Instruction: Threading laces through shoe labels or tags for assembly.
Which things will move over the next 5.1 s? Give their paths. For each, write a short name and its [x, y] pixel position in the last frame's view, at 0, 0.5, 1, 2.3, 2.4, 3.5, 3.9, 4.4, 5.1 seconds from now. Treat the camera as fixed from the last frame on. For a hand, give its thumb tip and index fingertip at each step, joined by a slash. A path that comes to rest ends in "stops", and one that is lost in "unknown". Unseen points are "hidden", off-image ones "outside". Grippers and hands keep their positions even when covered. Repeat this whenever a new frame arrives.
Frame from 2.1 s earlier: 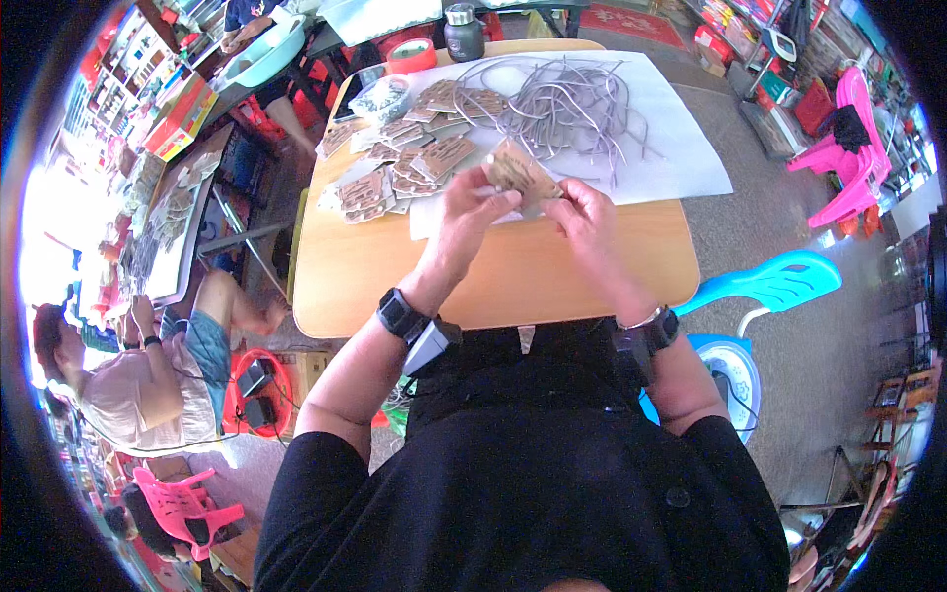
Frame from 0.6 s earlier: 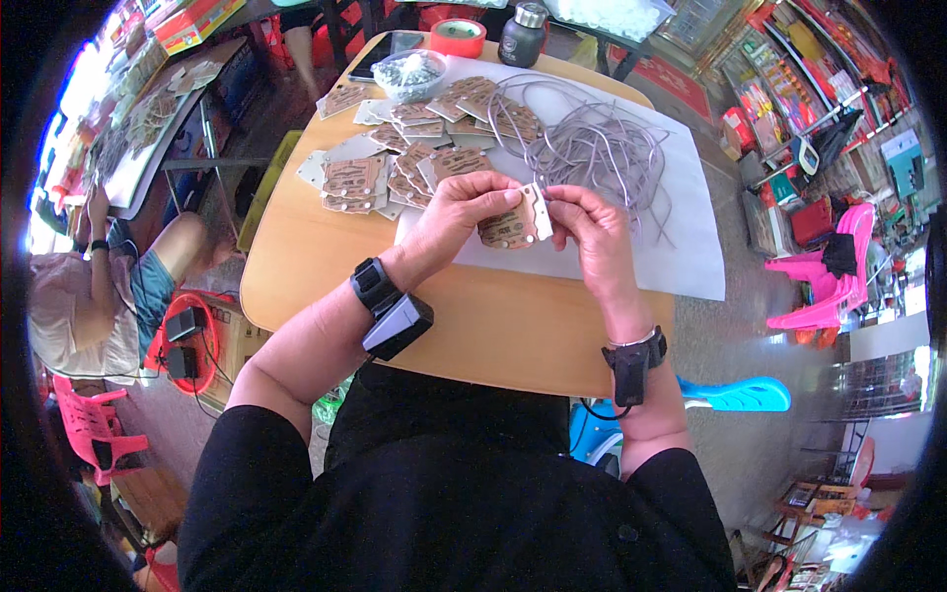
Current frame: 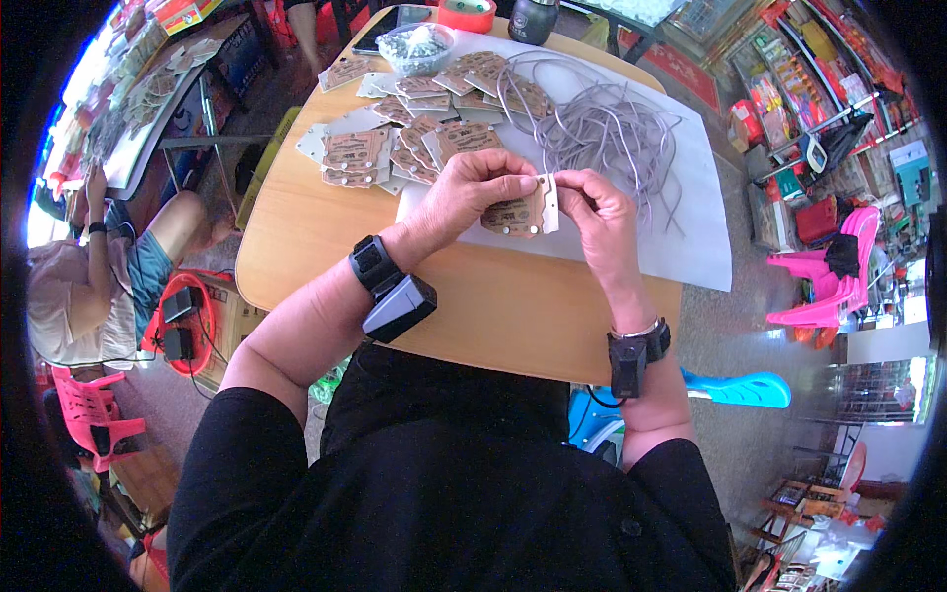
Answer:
brown printed shoe tag: [521, 209] [521, 218] [522, 216] [516, 202] [516, 192] [475, 271] [485, 270] stops
gray-purple lace: [549, 175] [552, 184] [548, 185] [578, 250] [554, 240] [515, 242] [540, 265] [525, 243] [505, 245]
left hand: [529, 182]/[535, 182] [533, 194]/[537, 194] [532, 190]/[537, 193] [521, 175]/[526, 182] [517, 157]/[528, 164] [489, 138]/[508, 152] [534, 182]/[538, 209] [525, 170]/[528, 180] [523, 179]/[524, 185]
right hand: [559, 186]/[549, 180] [559, 190]/[555, 189] [560, 190]/[551, 187] [635, 247]/[628, 257] [626, 253]/[617, 260] [529, 272]/[530, 277] [590, 180]/[578, 189] [537, 210]/[536, 219] [534, 208]/[532, 208]

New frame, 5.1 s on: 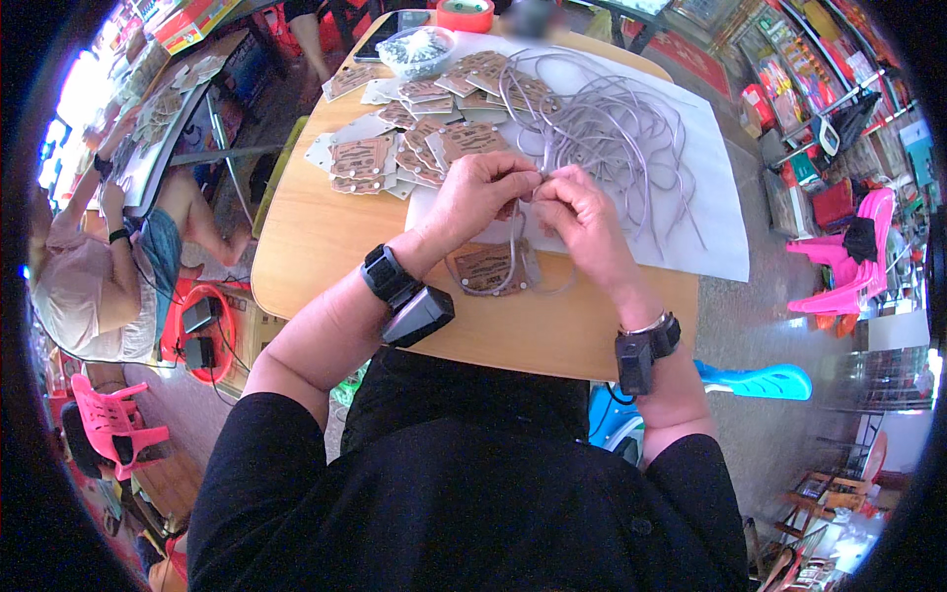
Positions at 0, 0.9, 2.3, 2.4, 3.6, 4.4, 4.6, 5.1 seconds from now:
brown printed shoe tag: [494, 269] [494, 269] [474, 303] [468, 302] [476, 287] [476, 295] [474, 301] [495, 242]
gray-purple lace: [516, 244] [533, 240] [592, 205] [586, 201] [599, 219] [592, 213] [593, 218] [583, 219]
left hand: [531, 177]/[533, 183] [544, 187]/[544, 187] [474, 289]/[457, 279] [466, 293]/[449, 281] [479, 254]/[473, 230] [467, 297]/[451, 264] [463, 296]/[447, 269] [491, 231]/[488, 234]
right hand: [543, 206]/[541, 206] [559, 185]/[555, 181] [732, 152]/[726, 162] [719, 146]/[713, 157] [724, 140]/[714, 138] [704, 141]/[698, 144] [690, 140]/[688, 142] [650, 151]/[633, 154]

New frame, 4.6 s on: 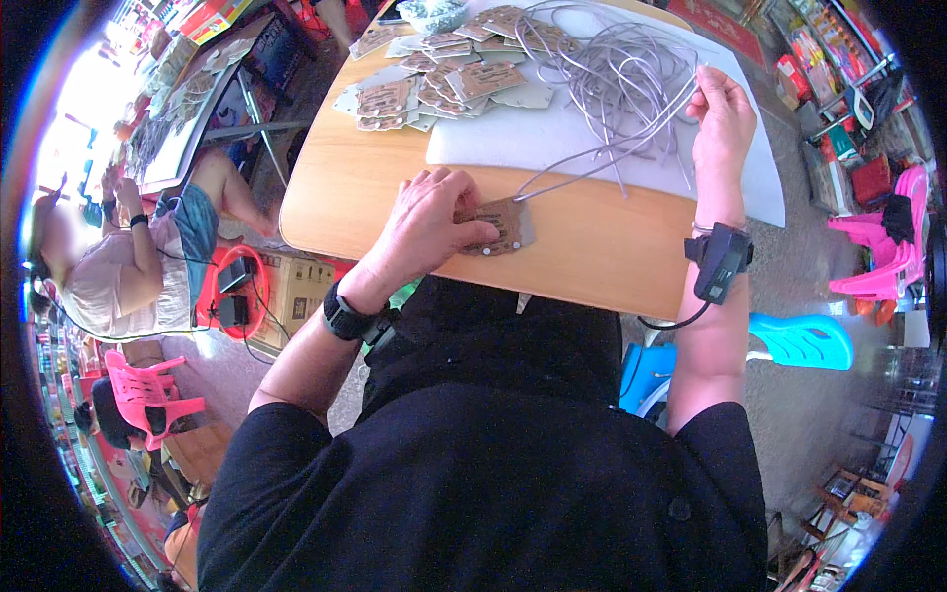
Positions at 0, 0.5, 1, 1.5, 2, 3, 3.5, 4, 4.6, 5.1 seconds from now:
brown printed shoe tag: [493, 226] [511, 163] [553, 130] [555, 132] [556, 127] [562, 161] [562, 151] [570, 157] [557, 138] [558, 145]
gray-purple lace: [616, 151] [597, 137] [588, 152] [585, 164] [594, 169] [660, 161] [642, 127] [562, 144] [568, 147] [567, 153]
left hand: [484, 226]/[467, 200] [508, 156]/[507, 162] [554, 116]/[549, 125] [558, 139]/[562, 130] [552, 138]/[568, 134] [543, 157]/[569, 163] [544, 150]/[573, 157] [547, 149]/[557, 156] [538, 130]/[554, 138] [540, 141]/[551, 143]
right hand: [704, 68]/[704, 72] [656, 65]/[640, 71] [587, 122]/[584, 126] [588, 127]/[587, 136] [585, 117]/[588, 126] [717, 65]/[714, 77] [711, 14]/[703, 15] [563, 112]/[556, 109] [578, 130]/[571, 129] [568, 121]/[563, 121]

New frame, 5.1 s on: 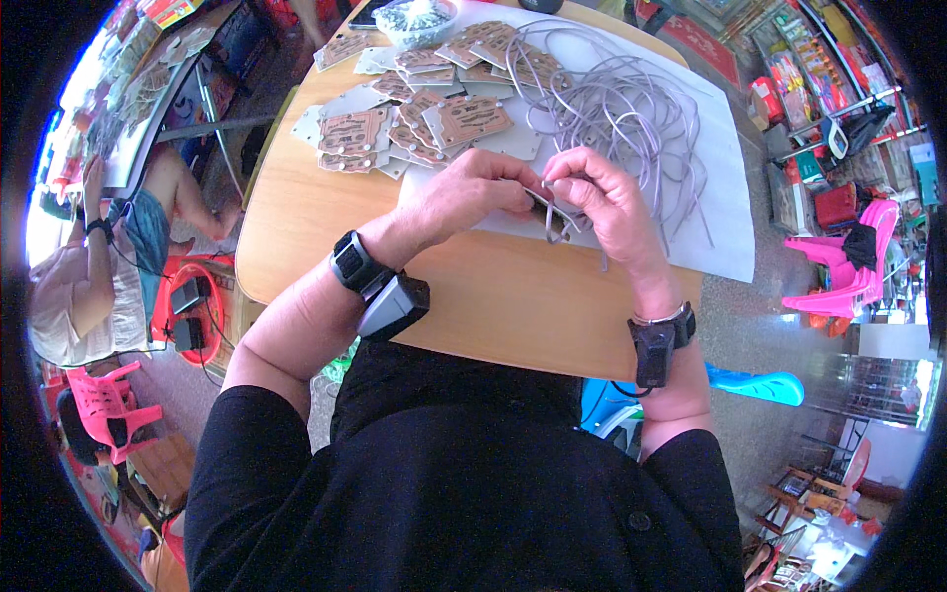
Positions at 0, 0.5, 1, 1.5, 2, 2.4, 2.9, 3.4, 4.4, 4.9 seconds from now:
brown printed shoe tag: [545, 209] [546, 197] [551, 209] [548, 217] [550, 221] [545, 211] [559, 222] [550, 224] [547, 182] [545, 176]
gray-purple lace: [553, 219] [561, 211] [568, 220] [568, 221] [564, 238] [567, 238] [622, 141] [598, 208] [558, 199] [551, 183]
left hand: [525, 200]/[535, 198] [525, 184]/[538, 191] [533, 192]/[540, 196] [532, 194]/[545, 200] [535, 199]/[546, 201] [540, 191]/[552, 202] [543, 200]/[550, 214] [541, 196]/[548, 211] [525, 156]/[547, 171] [526, 151]/[549, 163]
right hand: [560, 183]/[554, 182] [563, 184]/[558, 189] [561, 194]/[557, 192] [560, 195]/[550, 194] [562, 201]/[552, 184] [558, 205]/[554, 196] [791, 71]/[758, 49] [650, 121]/[650, 136] [564, 222]/[569, 218] [561, 206]/[568, 214]

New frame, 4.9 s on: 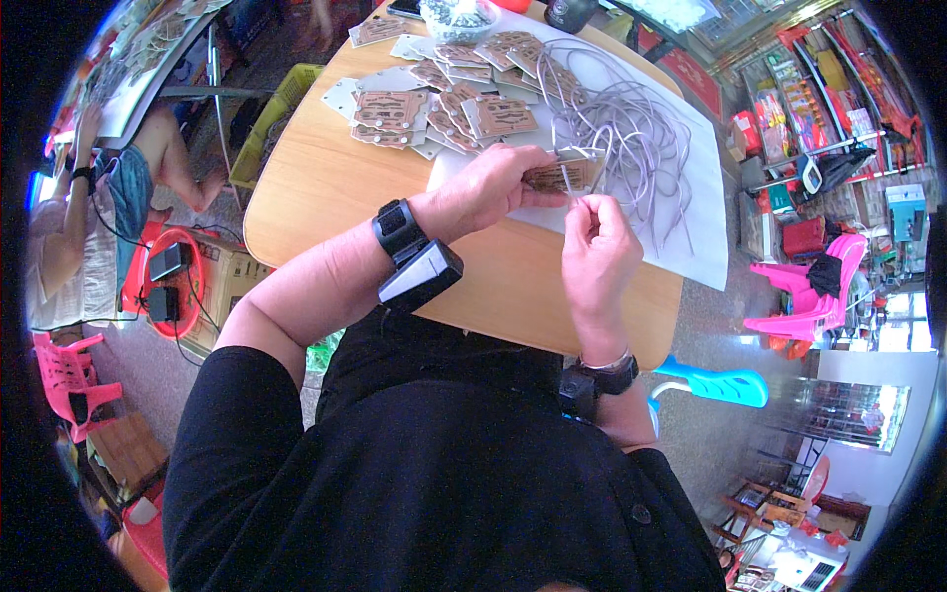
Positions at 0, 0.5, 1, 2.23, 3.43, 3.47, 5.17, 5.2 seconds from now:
brown printed shoe tag: [562, 176] [560, 173] [562, 170] hidden [550, 189] [549, 189] [549, 212] [549, 215]
gray-purple lace: [571, 182] [567, 179] [570, 173] hidden [507, 139] [505, 140] [560, 162] [561, 163]
left hand: [549, 152]/[566, 166] [548, 150]/[565, 163] [546, 151]/[564, 163] [560, 171]/[573, 165] [553, 150]/[559, 159] [549, 148]/[555, 159] [563, 186]/[558, 173] [564, 188]/[558, 176]
right hand: [577, 203]/[583, 211] [575, 197]/[578, 204] [583, 186]/[588, 187] [558, 169]/[565, 165] [557, 190]/[565, 191] [552, 196]/[561, 199] [583, 175]/[577, 177] [583, 177]/[576, 178]

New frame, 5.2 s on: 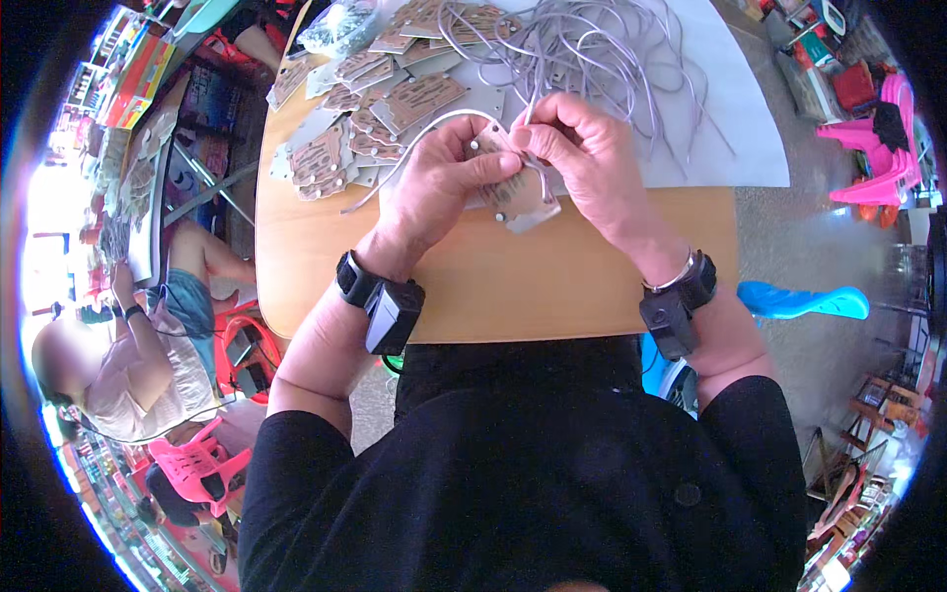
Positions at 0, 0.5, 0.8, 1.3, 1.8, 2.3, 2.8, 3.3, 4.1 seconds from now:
brown printed shoe tag: [513, 186] [508, 206] [510, 208] [498, 161] [510, 172] [505, 173] [497, 210] [491, 205] [464, 111]
gray-purple lace: [496, 123] [509, 145] [527, 145] [525, 108] [547, 112] [561, 102] [607, 91] [600, 103] [475, 100]
left hand: [511, 151]/[509, 135] [513, 174]/[514, 164] [517, 176]/[528, 163] [507, 150]/[518, 129] [529, 169]/[534, 135] [527, 174]/[522, 144] [517, 229]/[514, 198] [507, 230]/[511, 197] [442, 101]/[460, 77]
right hand: [527, 126]/[523, 130] [540, 141]/[497, 112] [523, 136]/[489, 128] [558, 87]/[542, 91] [571, 83]/[558, 93] [566, 92]/[547, 99] [645, 42]/[630, 48] [660, 40]/[648, 45] [491, 147]/[510, 134]

